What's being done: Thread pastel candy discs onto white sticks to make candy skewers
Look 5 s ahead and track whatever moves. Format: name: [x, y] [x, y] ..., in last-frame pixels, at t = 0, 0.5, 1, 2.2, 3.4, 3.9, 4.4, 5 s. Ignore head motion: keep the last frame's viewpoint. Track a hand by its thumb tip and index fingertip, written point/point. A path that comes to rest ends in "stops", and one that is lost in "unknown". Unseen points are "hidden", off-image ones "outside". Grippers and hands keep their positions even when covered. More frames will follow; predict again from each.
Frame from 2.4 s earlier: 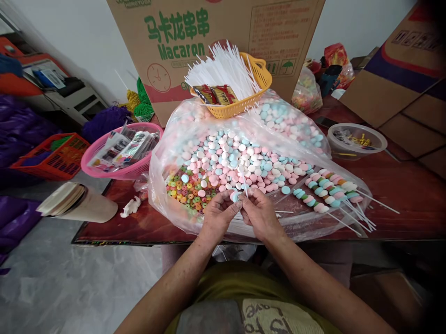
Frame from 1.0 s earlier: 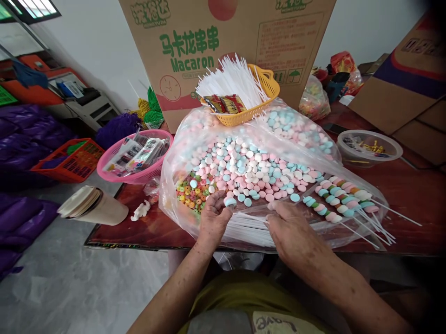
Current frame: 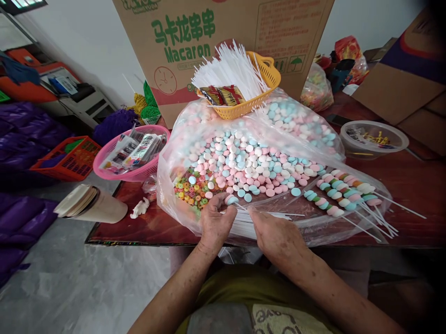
white skewer stick: [252, 213] [266, 225] [267, 230] [256, 220] [253, 224] [253, 220] [258, 218] [256, 219]
blue and pink candy disc pair: [231, 199] [239, 210] [244, 213] [251, 217] [247, 220] [247, 216] [252, 214] [250, 216]
left hand: [233, 206]/[231, 197] [238, 218]/[241, 207] [246, 217]/[246, 209] [220, 203]/[221, 207] [227, 213]/[231, 210] [219, 198]/[220, 195] [226, 201]/[227, 200] [232, 203]/[230, 197]
right hand: [257, 222]/[248, 208] [261, 230]/[250, 215] [260, 228]/[254, 221] [260, 223]/[260, 232] [259, 228]/[257, 233] [259, 223]/[258, 229] stops

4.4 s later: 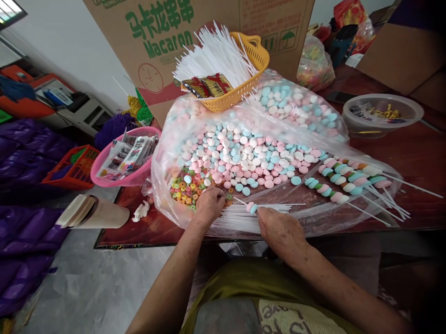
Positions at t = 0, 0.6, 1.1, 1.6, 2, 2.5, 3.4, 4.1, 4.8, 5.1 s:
white skewer stick: [258, 212] [256, 213] [256, 212] [256, 214] [254, 215] [266, 198] [256, 192] [257, 213] [252, 216] [249, 218]
blue and pink candy disc pair: [252, 208] [250, 211] [250, 208] [250, 210] [249, 212] [259, 193] hidden [251, 208] [247, 212] [244, 212]
blue candy disc pair: hidden hidden hidden hidden hidden hidden [245, 192] [228, 191] [232, 195] [234, 199]
green candy ring: hidden [229, 196] [244, 204] [244, 207] [243, 208] hidden hidden [245, 204] [242, 207] hidden
left hand: [224, 197]/[226, 196] [230, 199]/[228, 193] [230, 206]/[230, 202] [222, 197]/[222, 197] [229, 201]/[224, 197] [243, 183]/[243, 181] [249, 202]/[246, 188] [230, 196]/[228, 186] [231, 202]/[232, 191] [232, 207]/[237, 197]
right hand: [263, 215]/[263, 220] [264, 218]/[261, 221] [259, 216]/[260, 224] [259, 217]/[260, 224] [258, 218]/[258, 224] [261, 199]/[262, 207] [246, 193]/[253, 196] [260, 219]/[258, 225] [257, 226]/[254, 229] [255, 225]/[251, 227]

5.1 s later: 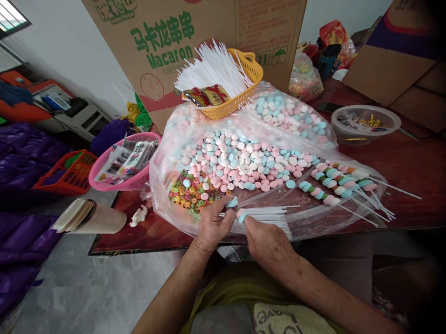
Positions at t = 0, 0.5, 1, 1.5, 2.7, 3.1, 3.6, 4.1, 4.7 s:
white skewer stick: [247, 221] [247, 218] [236, 224] [251, 206] [264, 213] [257, 217] [255, 221] [259, 216] [259, 219]
blue and pink candy disc pair: [242, 215] [242, 212] [232, 219] [248, 203] [259, 209] [253, 213] [250, 217] [255, 212] [255, 216]
blue candy disc pair: [232, 202] [231, 201] [226, 209] [240, 193] [248, 202] [240, 205] [238, 209] [244, 203] [244, 206]
green candy ring: hidden hidden hidden hidden [253, 206] [247, 210] [244, 213] [249, 208] [249, 211]
orange candy ring: hidden hidden hidden hidden hidden hidden [224, 199] [239, 199] [239, 202]
left hand: [230, 210]/[235, 200] [230, 205]/[227, 192] [223, 196]/[226, 206] [237, 192]/[233, 186] [223, 196]/[225, 194] [228, 193]/[228, 195] [228, 202]/[226, 197] [227, 201]/[230, 191] [223, 193]/[224, 192]
right hand: [252, 228]/[249, 229] [249, 221]/[250, 231] [238, 229]/[233, 235] [250, 210]/[251, 221] [265, 216]/[263, 221] [260, 221]/[261, 229] [259, 225]/[259, 230] [259, 218]/[258, 226] [260, 219]/[257, 228]

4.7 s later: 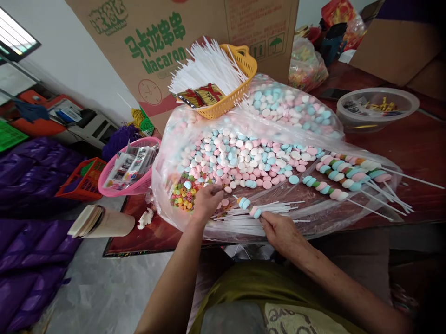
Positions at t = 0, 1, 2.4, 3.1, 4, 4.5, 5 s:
white skewer stick: [261, 216] [256, 217] [265, 206] [272, 198] [271, 226] [269, 228] [263, 229]
blue and pink candy disc pair: [256, 212] [251, 214] [260, 201] [269, 192] [267, 222] [264, 222] [258, 223]
blue candy disc pair: [245, 203] [238, 204] [251, 188] [264, 179] [253, 210] [250, 212] [247, 213]
white and pink candy disc pair: hidden hidden hidden [261, 202] [233, 196] [233, 199] [235, 202]
green candy ring: [250, 208] [244, 209] [255, 194] [266, 185] [260, 216] [257, 217] [252, 219]
orange candy ring: [239, 199] [232, 202] [247, 184] [261, 173] [246, 205] [244, 207] [241, 208]
left hand: [223, 191]/[224, 190] [230, 196]/[225, 195] [232, 185]/[234, 183] [232, 186]/[233, 185] [239, 200]/[233, 190] [235, 203]/[234, 195] [239, 206]/[239, 199]
right hand: [261, 216]/[259, 225] [259, 221]/[257, 227] [261, 206]/[268, 218] [264, 199]/[266, 206] [276, 234]/[279, 246] [271, 232]/[275, 244] [270, 234]/[269, 244]

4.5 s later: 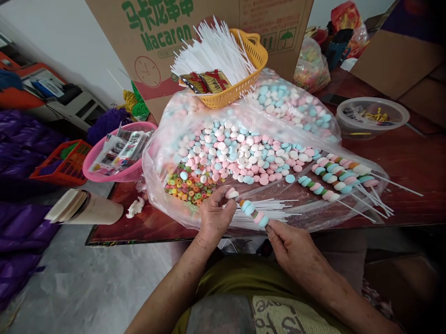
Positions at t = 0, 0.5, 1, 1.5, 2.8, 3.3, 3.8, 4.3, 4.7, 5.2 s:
white skewer stick: [266, 225] [260, 225] [253, 224] [247, 221] hidden hidden hidden hidden hidden hidden
blue and pink candy disc pair: [261, 219] [255, 220] [249, 219] [243, 216] hidden hidden hidden hidden hidden hidden
blue candy disc pair: [248, 208] [244, 209] [237, 208] [237, 207] hidden hidden hidden hidden hidden hidden
green candy ring: [254, 213] [249, 215] [243, 214] hidden hidden hidden hidden hidden hidden hidden
white skewer stick: hidden hidden hidden hidden hidden hidden hidden hidden [228, 190] [242, 179]
left hand: [233, 199]/[233, 190] [237, 202]/[237, 195] [229, 185]/[229, 191] [237, 190]/[235, 196] [248, 215]/[247, 207] [249, 217]/[247, 212] [248, 219]/[249, 213] [221, 194]/[221, 197] [214, 202]/[219, 205] [226, 186]/[229, 179]
right hand: [268, 229]/[270, 241] [266, 230]/[264, 240] [258, 230]/[257, 240] [249, 226]/[244, 232] [306, 176]/[310, 165] [268, 202]/[265, 203] [283, 204]/[279, 206] [283, 192]/[276, 191] [222, 199]/[226, 199] [225, 181]/[229, 183]

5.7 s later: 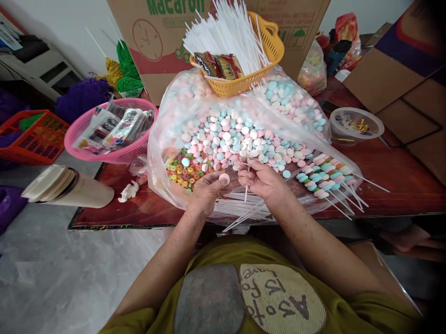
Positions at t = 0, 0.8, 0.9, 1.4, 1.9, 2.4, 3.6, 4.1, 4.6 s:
white skewer stick: [247, 183] [246, 189] [246, 188] [248, 196] [249, 194] [249, 179] [244, 199] [244, 203] [248, 198]
pink candy disc pair: [224, 179] [226, 179] [226, 179] [230, 183] [243, 189] [244, 175] [239, 195] [240, 200] [243, 194]
left hand: [230, 179]/[223, 175] [230, 183]/[226, 175] [231, 184]/[228, 175] [233, 188]/[233, 181] [239, 194]/[240, 183] [215, 176]/[215, 178] [219, 179]/[215, 183] [232, 182]/[228, 182] [234, 179]/[228, 180]
right hand: [244, 159]/[244, 160] [250, 196]/[239, 184] [252, 197]/[242, 186] [246, 198]/[239, 190] [254, 193]/[250, 198] [247, 183]/[245, 188] [247, 201]/[245, 207] [252, 207]/[248, 211] [252, 201]/[250, 208]

